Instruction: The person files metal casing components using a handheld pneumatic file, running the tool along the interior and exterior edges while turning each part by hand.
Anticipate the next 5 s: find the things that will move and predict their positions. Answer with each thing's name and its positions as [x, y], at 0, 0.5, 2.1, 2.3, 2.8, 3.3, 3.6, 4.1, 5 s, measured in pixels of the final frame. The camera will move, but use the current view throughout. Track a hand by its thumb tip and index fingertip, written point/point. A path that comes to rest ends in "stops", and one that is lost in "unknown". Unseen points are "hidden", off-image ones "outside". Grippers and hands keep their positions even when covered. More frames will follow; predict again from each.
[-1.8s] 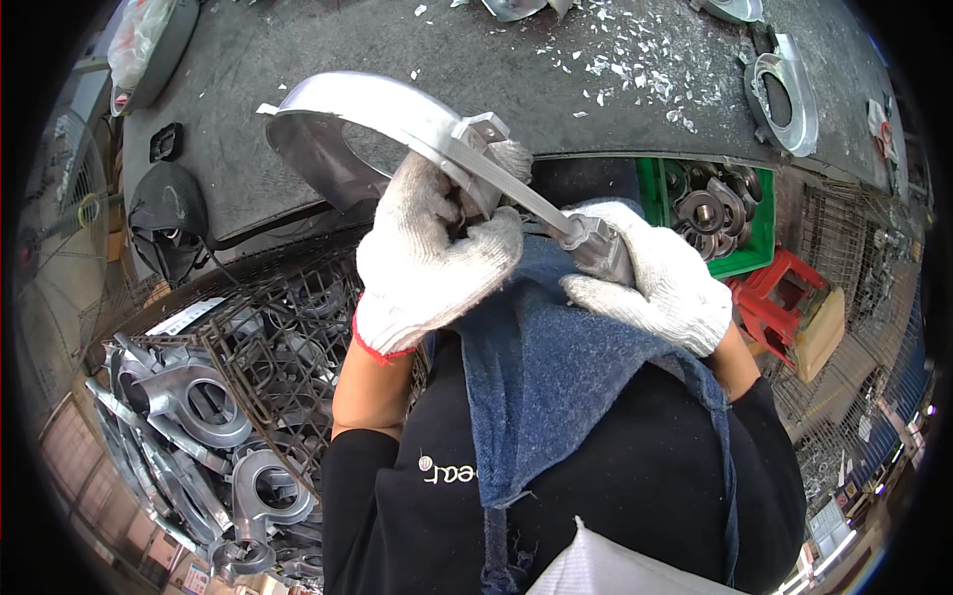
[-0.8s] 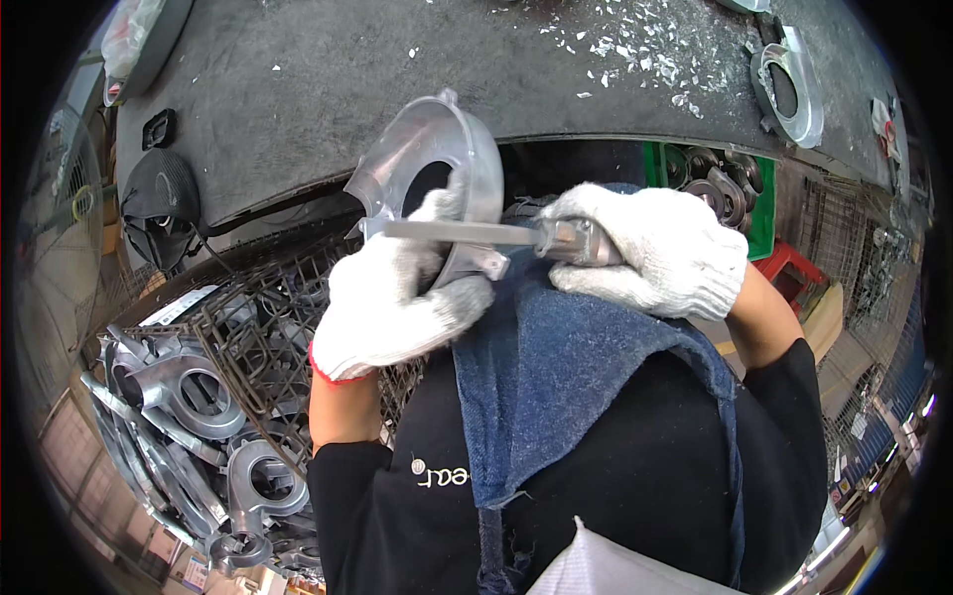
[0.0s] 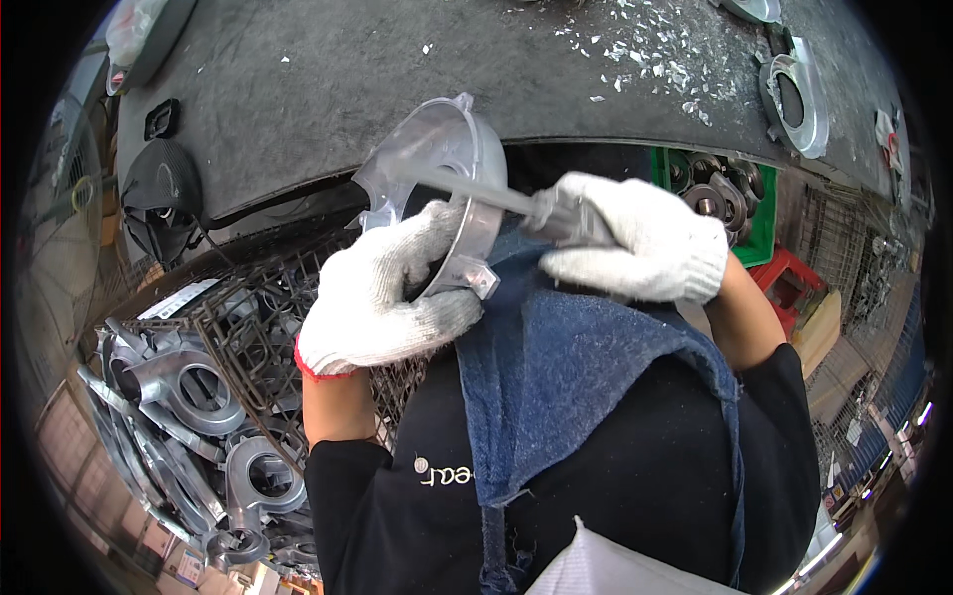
silver metal casing: [436, 186] [431, 174] [433, 173] [430, 188] [450, 200] [392, 228] [434, 166] [423, 173] [396, 196]
handheld pneumatic file: [539, 210] [544, 195] [555, 230] [498, 227] [502, 248] [645, 176] [580, 177] [544, 180] [525, 224]
left hand: [469, 303]/[454, 216] [461, 285]/[436, 205] [439, 255]/[440, 215] [452, 303]/[455, 261] [474, 299]/[446, 208] [457, 332]/[461, 214] [454, 270]/[462, 190] [487, 273]/[472, 216] [453, 314]/[439, 237]
right hand: [541, 254]/[559, 222] [549, 251]/[551, 184] [550, 282]/[557, 210] [525, 288]/[532, 231] [536, 293]/[539, 241] [610, 221]/[621, 133] [562, 218]/[552, 135] [551, 207]/[533, 125] [529, 255]/[505, 198]

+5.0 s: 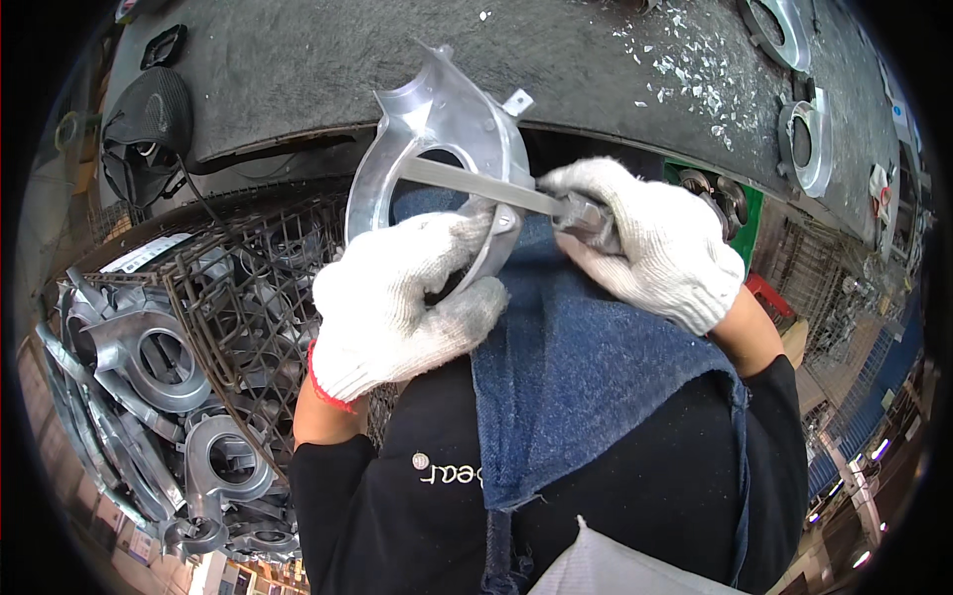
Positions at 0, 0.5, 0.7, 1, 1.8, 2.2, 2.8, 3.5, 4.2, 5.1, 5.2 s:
silver metal casing: [439, 156] [450, 146] [451, 147] [444, 149] [440, 148] [456, 143] [422, 142] [398, 134] [434, 97] [473, 114] [495, 122]
handheld pneumatic file: [566, 211] [564, 214] [573, 207] [566, 196] [537, 200] [546, 208] [551, 211] [567, 167] [605, 198] [602, 211] [591, 214]
left hand: [482, 296]/[481, 209] [499, 270]/[490, 203] [501, 269]/[492, 201] [488, 288]/[478, 201] [500, 246]/[493, 198] [521, 240]/[511, 166] [535, 219]/[510, 166] [539, 176]/[501, 176] [548, 218]/[509, 136] [521, 209]/[493, 152] [515, 182]/[516, 143]
right hand: [564, 243]/[551, 181] [575, 236]/[557, 165] [575, 233]/[559, 153] [560, 233]/[549, 171] [543, 235]/[549, 189] [553, 242]/[561, 207] [555, 257]/[557, 224] [567, 204]/[587, 143] [589, 250]/[596, 163] [583, 263]/[595, 172] [579, 262]/[593, 171]

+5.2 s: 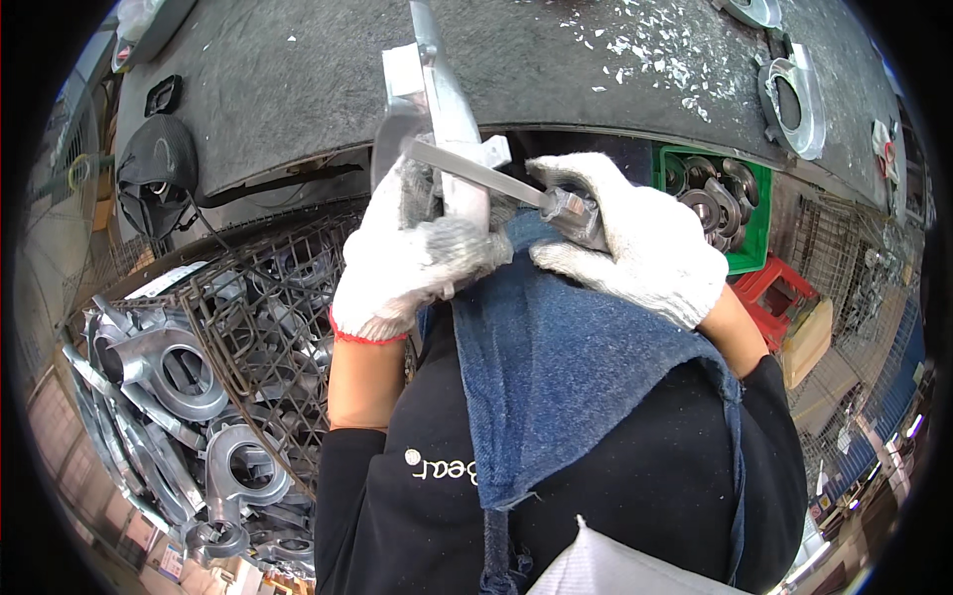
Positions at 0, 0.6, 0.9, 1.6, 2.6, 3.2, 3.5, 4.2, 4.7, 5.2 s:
silver metal casing: [439, 131] [479, 170] [475, 178] [480, 169] [480, 161] [460, 187] [455, 198] [424, 184] [127, 543] hidden
handheld pneumatic file: [551, 204] [543, 208] [526, 204] [537, 203] [538, 119] [536, 142] [521, 156] [591, 118] [664, 145] [722, 174]
left hand: [459, 183]/[468, 147] [444, 190]/[470, 169] [470, 262]/[479, 205] [485, 247]/[467, 174] [497, 200]/[489, 156] [448, 266]/[436, 203] [426, 291]/[439, 220] [404, 266]/[431, 217] [125, 517]/[124, 523] unknown
right hand: [543, 253]/[549, 162] [550, 237]/[546, 176] [554, 218]/[553, 184] [558, 198]/[556, 178] [544, 151]/[536, 89] [535, 178]/[531, 125] [516, 206]/[519, 176] [592, 152]/[612, 108] [592, 111]/[587, 127] [713, 154]/[695, 164]

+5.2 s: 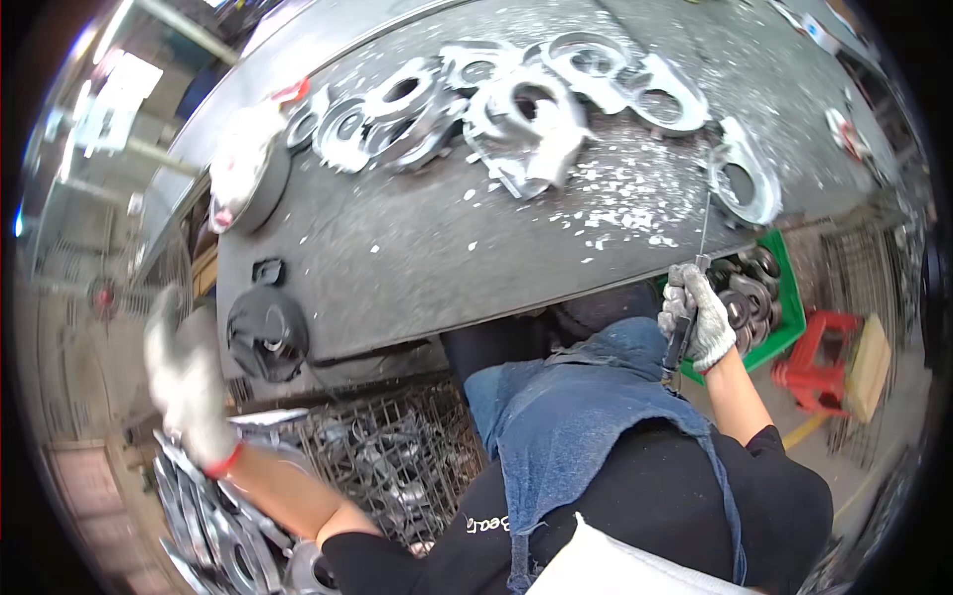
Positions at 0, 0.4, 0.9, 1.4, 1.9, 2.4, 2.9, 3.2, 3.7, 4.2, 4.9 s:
handheld pneumatic file: [697, 280] [750, 300] [689, 281] [524, 348] [535, 349] [548, 340] [536, 354] [535, 350] [542, 349] [547, 354] [529, 338]
silver metal casing: [532, 119] [531, 111] [400, 184] [397, 312] [403, 314] [413, 321] [417, 335] [428, 336] [429, 336] [480, 307] [496, 302]
left hand: [197, 335]/[176, 306] [593, 145]/[570, 93] [341, 188]/[371, 157] [347, 339]/[356, 306] [360, 346]/[371, 312] [366, 349]/[374, 323] [361, 371]/[377, 344] [404, 383]/[387, 366] [385, 377]/[396, 346] [407, 322]/[425, 301] [418, 331]/[452, 301]
right hand: [685, 268]/[675, 282] [735, 308]/[718, 310] [666, 334]/[674, 299] [550, 383]/[548, 340] [557, 383]/[561, 346] [568, 376]/[570, 339] [559, 384]/[569, 352] [560, 382]/[574, 349] [561, 381]/[576, 349] [571, 378]/[573, 343] [557, 365]/[576, 328]

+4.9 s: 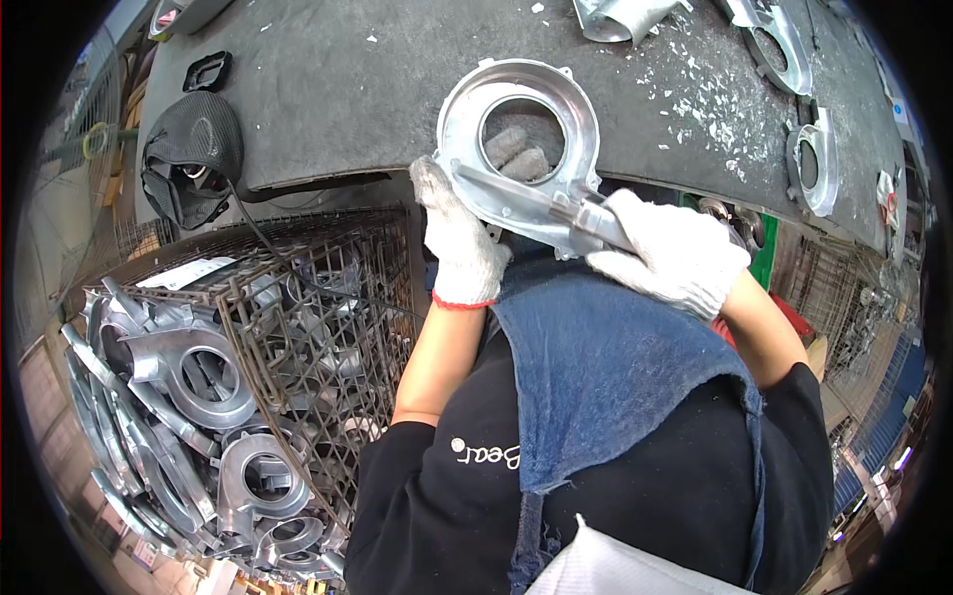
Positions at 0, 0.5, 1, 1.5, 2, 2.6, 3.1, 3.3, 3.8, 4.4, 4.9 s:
handheld pneumatic file: [566, 211] [573, 214] [591, 167] [590, 167] [615, 167] [631, 171] [659, 212] [650, 203] [596, 110] [627, 83] [580, 101]
silver metal casing: [520, 149] [526, 153] [532, 158] [530, 160] [536, 162] [542, 168] [559, 174] [564, 172] [594, 28] [601, 41] [540, 32]
left hand: [411, 163]/[461, 132] [413, 168]/[474, 129] [452, 183]/[457, 156] [437, 192]/[440, 166] [462, 188]/[448, 166] [472, 199]/[454, 169] [531, 231]/[472, 172] [539, 222]/[475, 161] outside outside [449, 89]/[428, 51]
right hand: [599, 259]/[625, 220] [599, 261]/[627, 225] [616, 221]/[640, 198] [611, 224]/[634, 200] [633, 226]/[651, 201] [645, 227]/[661, 223] [668, 263]/[681, 268] [658, 252]/[661, 252] [608, 176]/[611, 196] [646, 131]/[670, 119] [594, 156]/[605, 166]

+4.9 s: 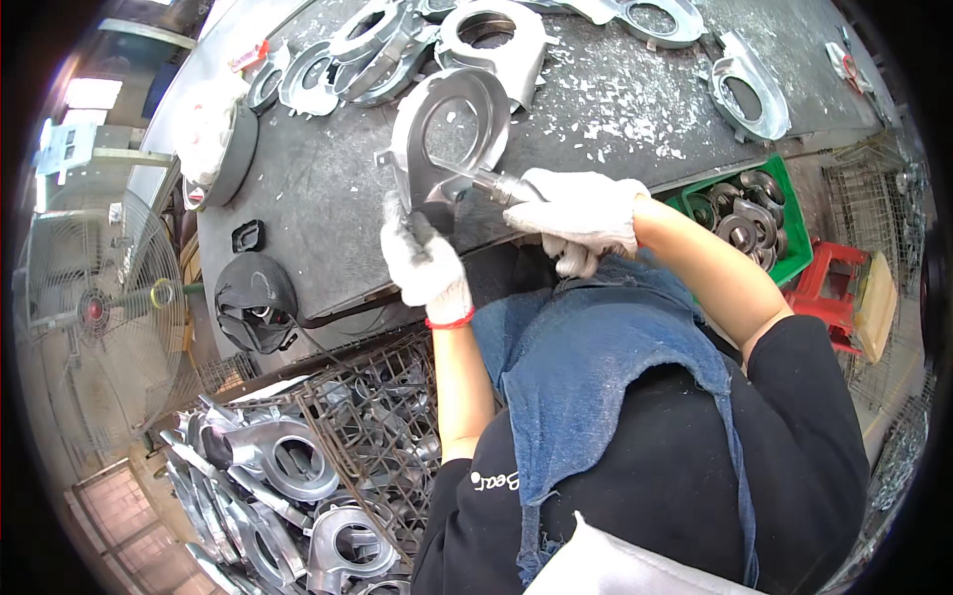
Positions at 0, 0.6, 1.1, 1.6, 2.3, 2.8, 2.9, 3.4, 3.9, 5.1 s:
handheld pneumatic file: [491, 181] [496, 151] [455, 263] [441, 189] [462, 213] [462, 190] [470, 231] [511, 213] [508, 263] [541, 239]
silver metal casing: [450, 141] [438, 147] [404, 207] [402, 197] [404, 203] [412, 211] [410, 219] [389, 226] [478, 187] [490, 185]
left hand: [410, 212]/[382, 193] [386, 137]/[391, 111] [344, 127]/[343, 123] [363, 116]/[363, 121] [361, 106]/[351, 107] [382, 107]/[372, 112] [372, 117]/[362, 118] [306, 199]/[310, 205] [436, 267]/[462, 251] [468, 267]/[480, 256]
right hand: [515, 217]/[540, 218] [524, 175]/[547, 148] [485, 275]/[531, 275] [473, 198]/[491, 173] [499, 226]/[516, 213] [495, 204]/[514, 183] [508, 248]/[529, 232] [541, 247]/[554, 228] [530, 295]/[544, 283] [558, 269]/[574, 243]

